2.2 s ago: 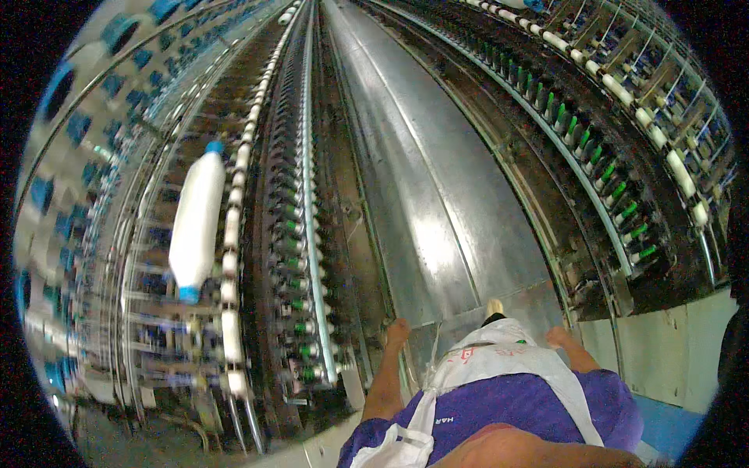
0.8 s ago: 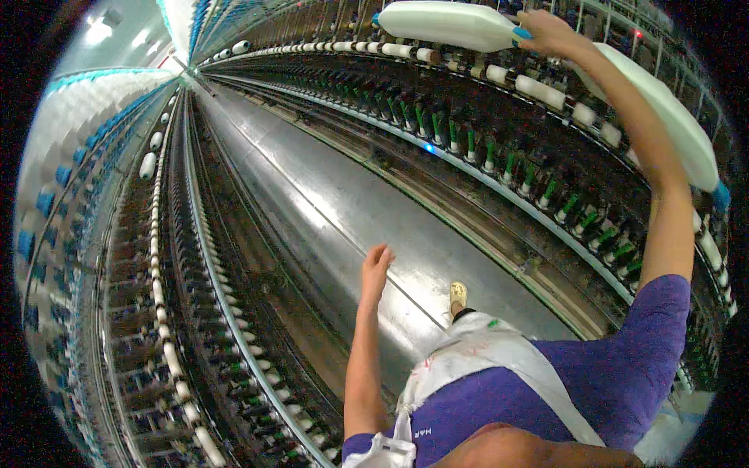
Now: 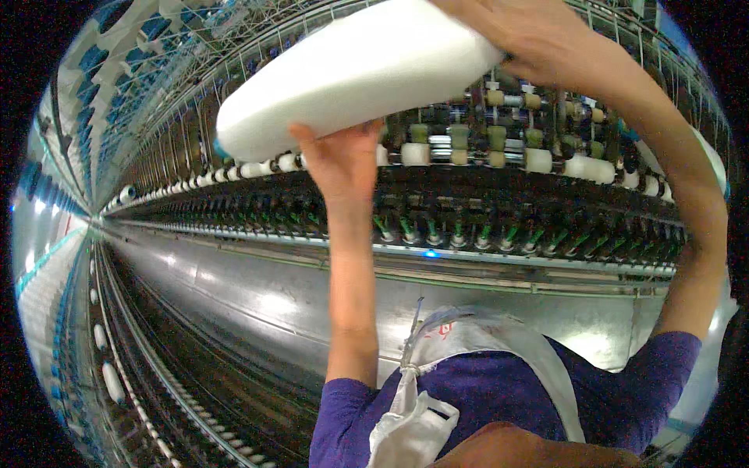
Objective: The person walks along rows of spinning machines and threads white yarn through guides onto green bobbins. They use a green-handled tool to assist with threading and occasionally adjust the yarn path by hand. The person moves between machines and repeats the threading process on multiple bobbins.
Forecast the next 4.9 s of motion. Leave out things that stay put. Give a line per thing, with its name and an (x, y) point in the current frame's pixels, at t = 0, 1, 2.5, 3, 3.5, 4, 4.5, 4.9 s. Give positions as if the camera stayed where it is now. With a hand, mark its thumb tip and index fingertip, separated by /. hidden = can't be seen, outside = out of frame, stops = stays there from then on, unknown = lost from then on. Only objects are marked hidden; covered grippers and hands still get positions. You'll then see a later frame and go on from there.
large white roving bobbin with blue core: (357, 77) (243, 138) stops
left hand: (293, 130)/(314, 85) (267, 175)/(244, 165) (401, 148)/(402, 135) stops
right hand: (492, 40)/outside (444, 46)/(439, 32) (433, 105)/(440, 82) (438, 108)/(448, 77) (432, 112)/(444, 80) (442, 106)/(447, 75) (434, 113)/(440, 81) (429, 117)/(435, 88)

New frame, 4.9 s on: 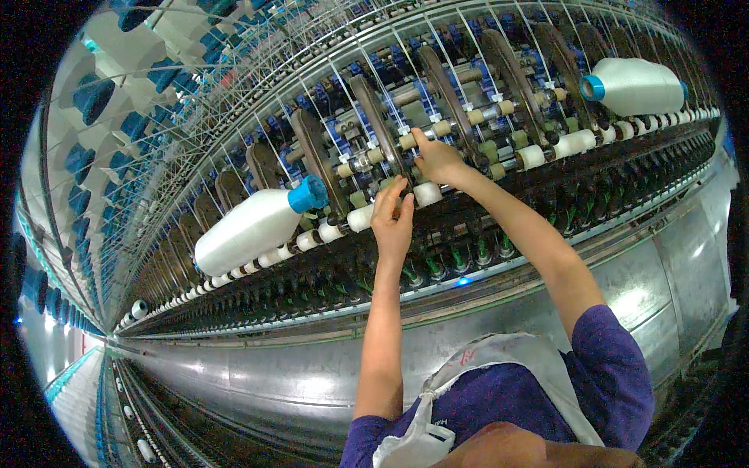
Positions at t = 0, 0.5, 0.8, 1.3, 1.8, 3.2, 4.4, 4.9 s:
green bobbin with white yarn: (458, 256) (458, 256) (458, 256) (458, 256) (458, 256) (458, 256) (454, 251) (425, 322)
left hand: (410, 197)/(405, 182) (407, 198)/(401, 182) (404, 197)/(398, 183) (402, 197)/(392, 181) (400, 198)/(389, 183) (401, 202)/(384, 185) (457, 242)/(452, 241) (386, 288)/(398, 286)
right hand: (419, 158)/(415, 129) (474, 204)/(469, 189) (518, 201)/(517, 190) (497, 195)/(496, 170) (551, 170)/(544, 160) (535, 164)/(529, 173) (518, 329)/(516, 321) (473, 283)/(467, 263)

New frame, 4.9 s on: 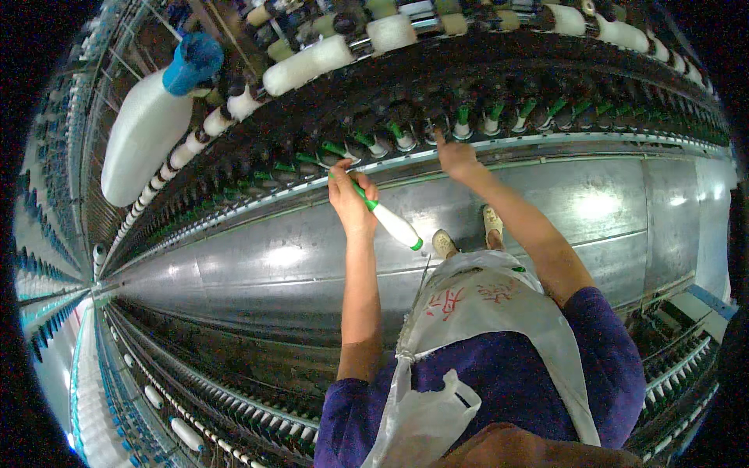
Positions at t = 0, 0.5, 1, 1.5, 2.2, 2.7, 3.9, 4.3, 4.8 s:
green bobbin with white yarn: (386, 216) (413, 219) (511, 201) (523, 192) (462, 192) (393, 222) (374, 222) (417, 232) (412, 244)
left hand: (333, 168)/(350, 163) (369, 177)/(380, 178) (429, 150)/(429, 142) (424, 143)/(425, 138) (451, 227)/(444, 200) (396, 243)/(399, 242) (382, 240)/(380, 244) (405, 260)/(401, 229) (400, 263)/(384, 212)
right hand: (448, 156)/(441, 131) (423, 214)/(418, 195) (515, 203)/(499, 204) (538, 184)/(502, 191) (468, 195)/(450, 181) (460, 163)/(451, 138) (438, 150)/(438, 139) (404, 253)/(387, 247) (423, 243)/(419, 229)

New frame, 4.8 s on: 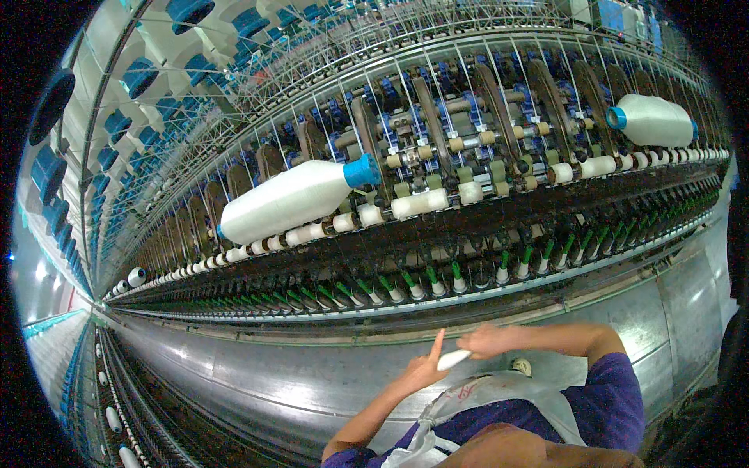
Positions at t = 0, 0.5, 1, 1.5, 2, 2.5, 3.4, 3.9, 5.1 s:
green bobbin with white yarn: (461, 353) (454, 358) (441, 337) (435, 350) (435, 371) (450, 334) (445, 323) (418, 350) (362, 348)
left hand: (446, 376)/(439, 331) (433, 378)/(435, 347) (447, 350)/(437, 328) (425, 331)/(448, 331) (455, 353)/(457, 358) (453, 345)/(444, 327) (452, 331)/(445, 321) (423, 355)/(422, 337) (362, 343)/(351, 334)
right hand: (466, 361)/(464, 349) (484, 354)/(492, 351) (469, 304)/(471, 314) (472, 306)/(472, 317) (470, 354)/(459, 344) (473, 318)/(478, 327) (475, 318)/(471, 328) (559, 256)/(554, 260) (485, 293)/(485, 292)

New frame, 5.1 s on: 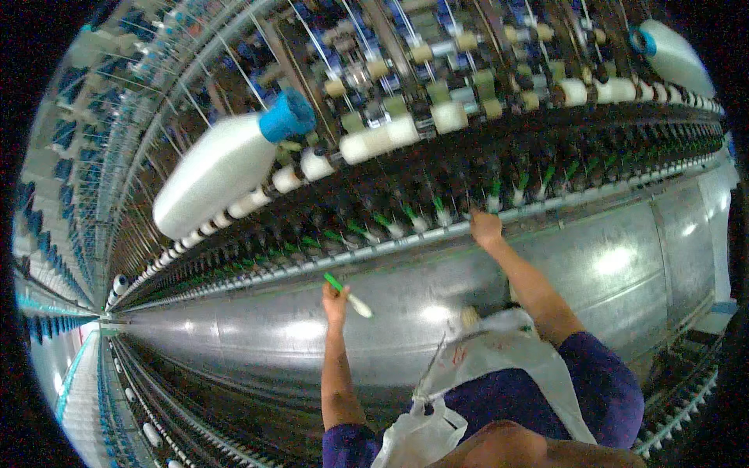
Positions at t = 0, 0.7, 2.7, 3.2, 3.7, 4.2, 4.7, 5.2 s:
green bobbin with white yarn: (348, 296) (431, 229) (470, 198) (470, 198) hidden hidden hidden hidden
left hand: (347, 290)/(333, 282) (432, 234)/(426, 216) (458, 303)/(455, 296) (450, 320)/(450, 318) (533, 299)/(529, 294) (587, 270)/(584, 271) (695, 237)/(692, 235) (688, 220)/(684, 218)
right hand: (474, 220)/(474, 218) (474, 196)/(473, 198) (449, 79)/(449, 72) (565, 298)/(564, 296) (605, 366)/(607, 361) (638, 366)/(636, 366) (659, 350)/(657, 351) (719, 296)/(718, 296)

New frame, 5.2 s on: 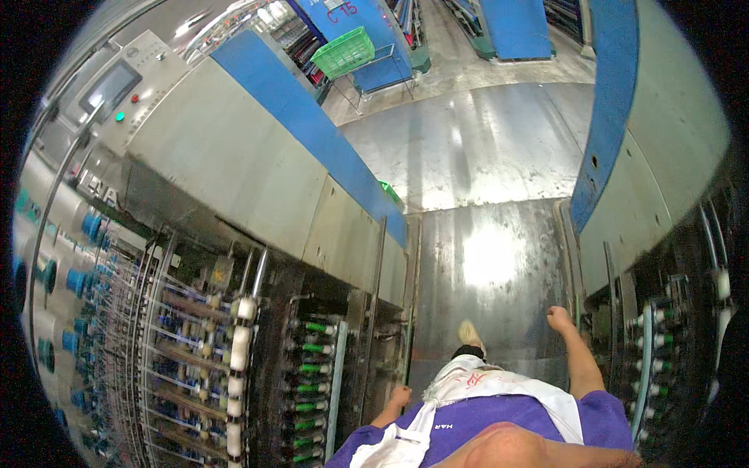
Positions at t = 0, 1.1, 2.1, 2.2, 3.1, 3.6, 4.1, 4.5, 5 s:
left hand: (411, 389)/(410, 388) (410, 201)/(408, 205) (367, 132)/(367, 134) (362, 142)/(364, 145) (304, 146)/(304, 150) (306, 154)/(308, 156) (284, 161)/(285, 163) (250, 167)/(250, 171) (252, 167)/(252, 171)
right hand: (550, 317)/(551, 313) (504, 150)/(505, 151) (424, 107)/(425, 109) (414, 105)/(415, 106) (334, 110)/(335, 112) (309, 121)/(311, 121) (289, 132)/(290, 133) (278, 137)/(279, 137) (265, 139)/(266, 140)

